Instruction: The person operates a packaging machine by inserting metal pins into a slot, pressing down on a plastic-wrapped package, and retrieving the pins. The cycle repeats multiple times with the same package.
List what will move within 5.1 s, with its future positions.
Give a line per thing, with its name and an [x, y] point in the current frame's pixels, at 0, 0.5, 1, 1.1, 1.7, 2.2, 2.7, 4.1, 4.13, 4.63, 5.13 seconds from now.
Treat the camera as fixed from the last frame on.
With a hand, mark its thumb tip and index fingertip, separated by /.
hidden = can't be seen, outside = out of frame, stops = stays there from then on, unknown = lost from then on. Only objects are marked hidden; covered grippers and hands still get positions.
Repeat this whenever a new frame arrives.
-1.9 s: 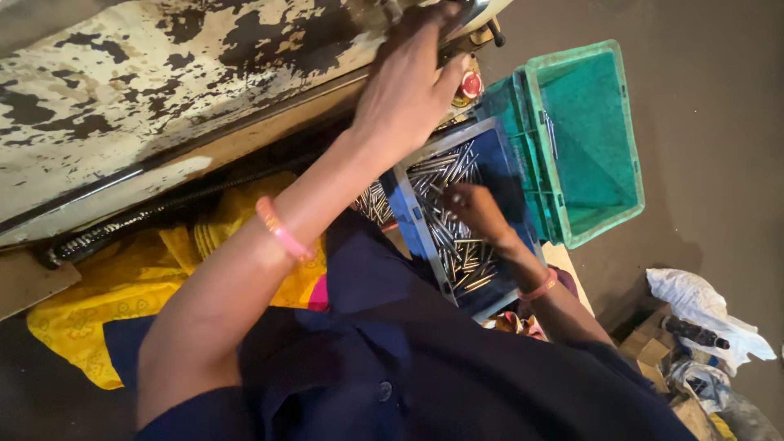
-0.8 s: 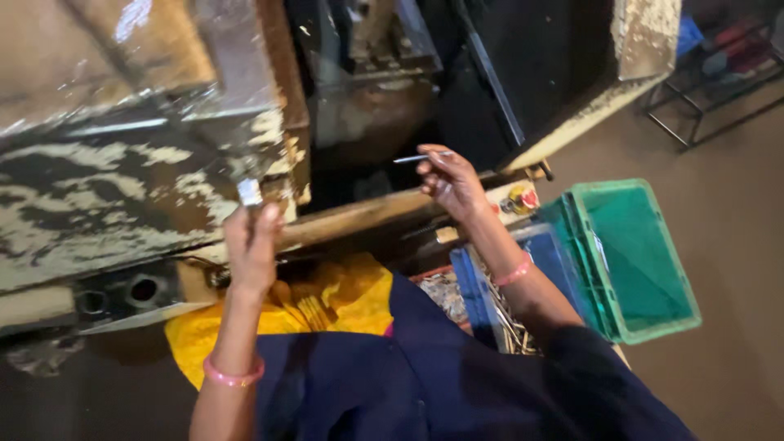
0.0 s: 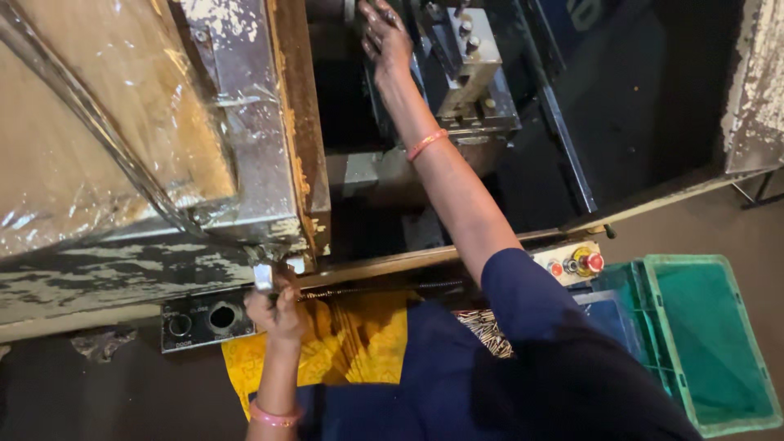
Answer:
sliding machine door with plastic-wrapped cardboard cover: [135, 147] [135, 150] [128, 156] [127, 155] [129, 152] [122, 150] [121, 151] [125, 166] [124, 165] [141, 197] [141, 197]
metal pin: [385, 13] [375, 1] [407, 4] [413, 5] [382, 66] [369, 92] [365, 99] outside outside hidden hidden
metal pin: hidden hidden hidden [388, 11] [387, 107] [384, 127] [380, 134] [374, 57] [374, 57] [377, 55] [379, 52]
left hand: [288, 287]/[289, 283] [288, 292]/[286, 286] [286, 294]/[288, 289] [287, 293]/[289, 289] [282, 290]/[282, 285] [275, 284]/[278, 280] [275, 285]/[279, 295] [286, 300]/[283, 291] [284, 303]/[279, 292] [172, 332]/[162, 338] [182, 332]/[179, 335]

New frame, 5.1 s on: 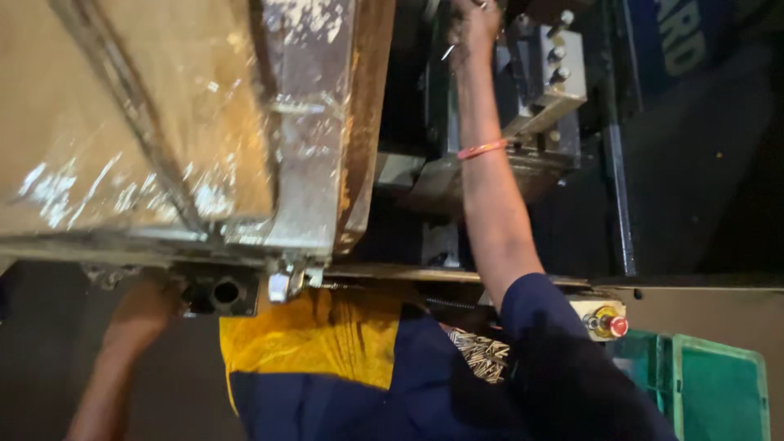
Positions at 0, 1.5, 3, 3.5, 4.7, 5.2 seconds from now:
sliding machine door with plastic-wrapped cardboard cover: [172, 141] [107, 80] [385, 190] [438, 217] [474, 210] [474, 210]
metal pin: [448, 51] [420, 133] hidden hidden hidden hidden
left hand: [182, 287]/[179, 289] [277, 275]/[260, 251] [505, 332]/[479, 268] [603, 345]/[621, 284] unknown
right hand: outside [454, 60]/[386, 96] [602, 307]/[594, 295] [632, 364]/[628, 351] outside unknown

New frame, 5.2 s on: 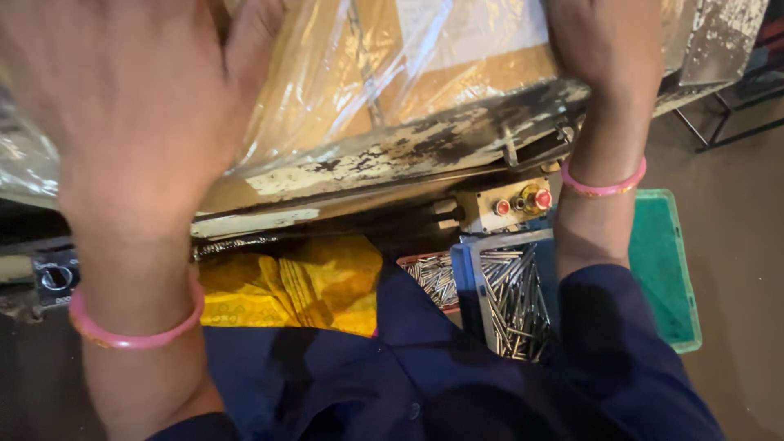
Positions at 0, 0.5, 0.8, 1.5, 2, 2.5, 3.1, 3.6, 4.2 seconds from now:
left hand: [234, 43]/[185, 4] [258, 44]/outside [260, 39]/outside [269, 23]/outside [270, 16]/outside [268, 10]/outside [267, 8]/outside [269, 10]/outside [267, 12]/outside

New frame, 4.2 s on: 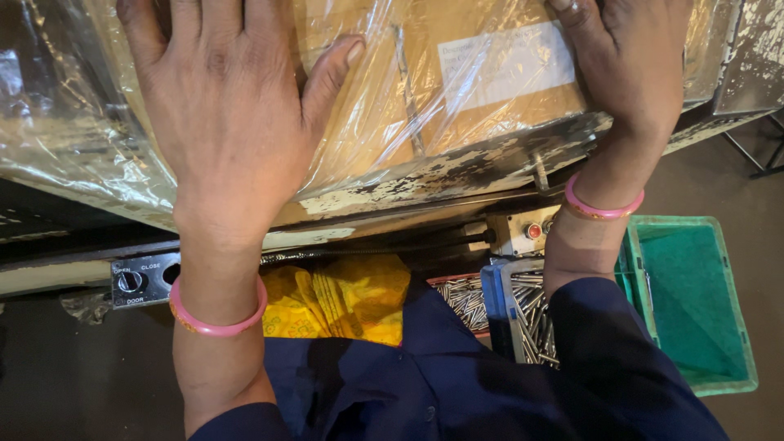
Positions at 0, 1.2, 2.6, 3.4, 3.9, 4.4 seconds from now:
sliding machine door with plastic-wrapped cardboard cover: [377, 119] [377, 119] [377, 119] [377, 119] [377, 119] [405, 184]
left hand: [331, 65]/outside [329, 65]/outside [317, 70]/[258, 14] [288, 143]/[274, 127] [503, 235]/[502, 185] [598, 200]/[578, 168]

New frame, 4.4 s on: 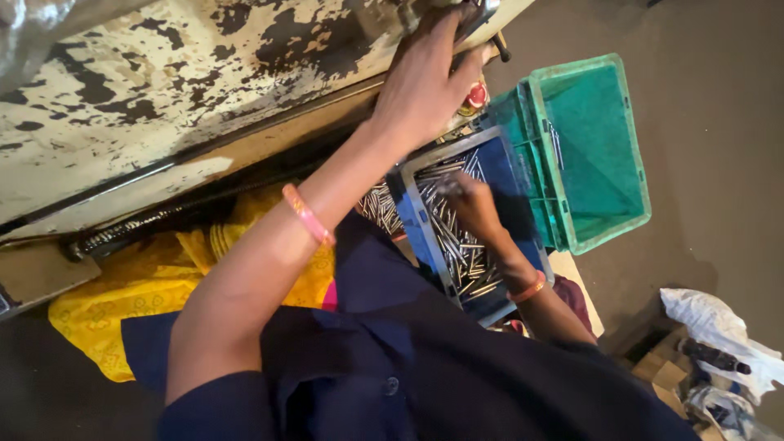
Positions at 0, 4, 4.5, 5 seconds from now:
metal pin: [443, 189] hidden hidden outside
left hand: [483, 51]/[457, 12] outside/[9, 293] outside outside

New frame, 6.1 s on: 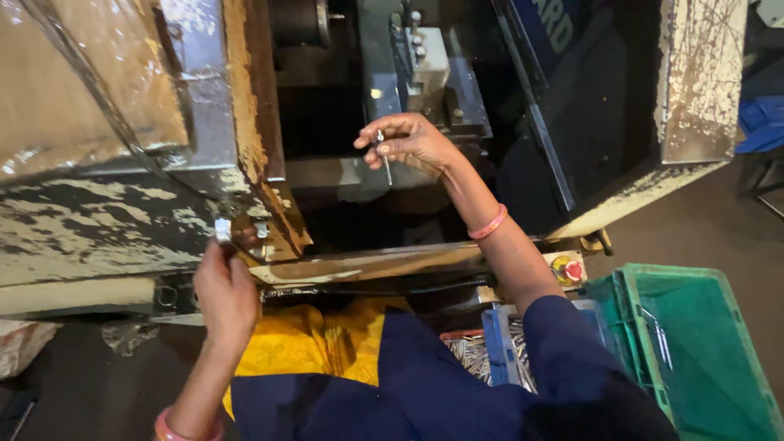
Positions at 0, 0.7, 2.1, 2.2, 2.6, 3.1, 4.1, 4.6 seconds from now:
sliding machine door with plastic-wrapped cardboard cover: [122, 135] [255, 182] [404, 191] stops
metal pin: [385, 159] [459, 200] [541, 281] [538, 282] [521, 278] [532, 284] hidden hidden
left hand: [233, 258]/[246, 235] [298, 250]/[295, 234] [536, 285]/[540, 270] [530, 283]/[537, 271] [510, 280]/[520, 272] [496, 272]/[502, 266] [319, 274]/[330, 267] [310, 161]/[290, 140]
right hand: [381, 147]/[368, 134] [468, 201]/[461, 195] [551, 293]/[557, 266] [548, 293]/[549, 273] [534, 283]/[526, 285] [548, 283]/[536, 287] [553, 307]/[542, 295] [575, 157]/[586, 136]

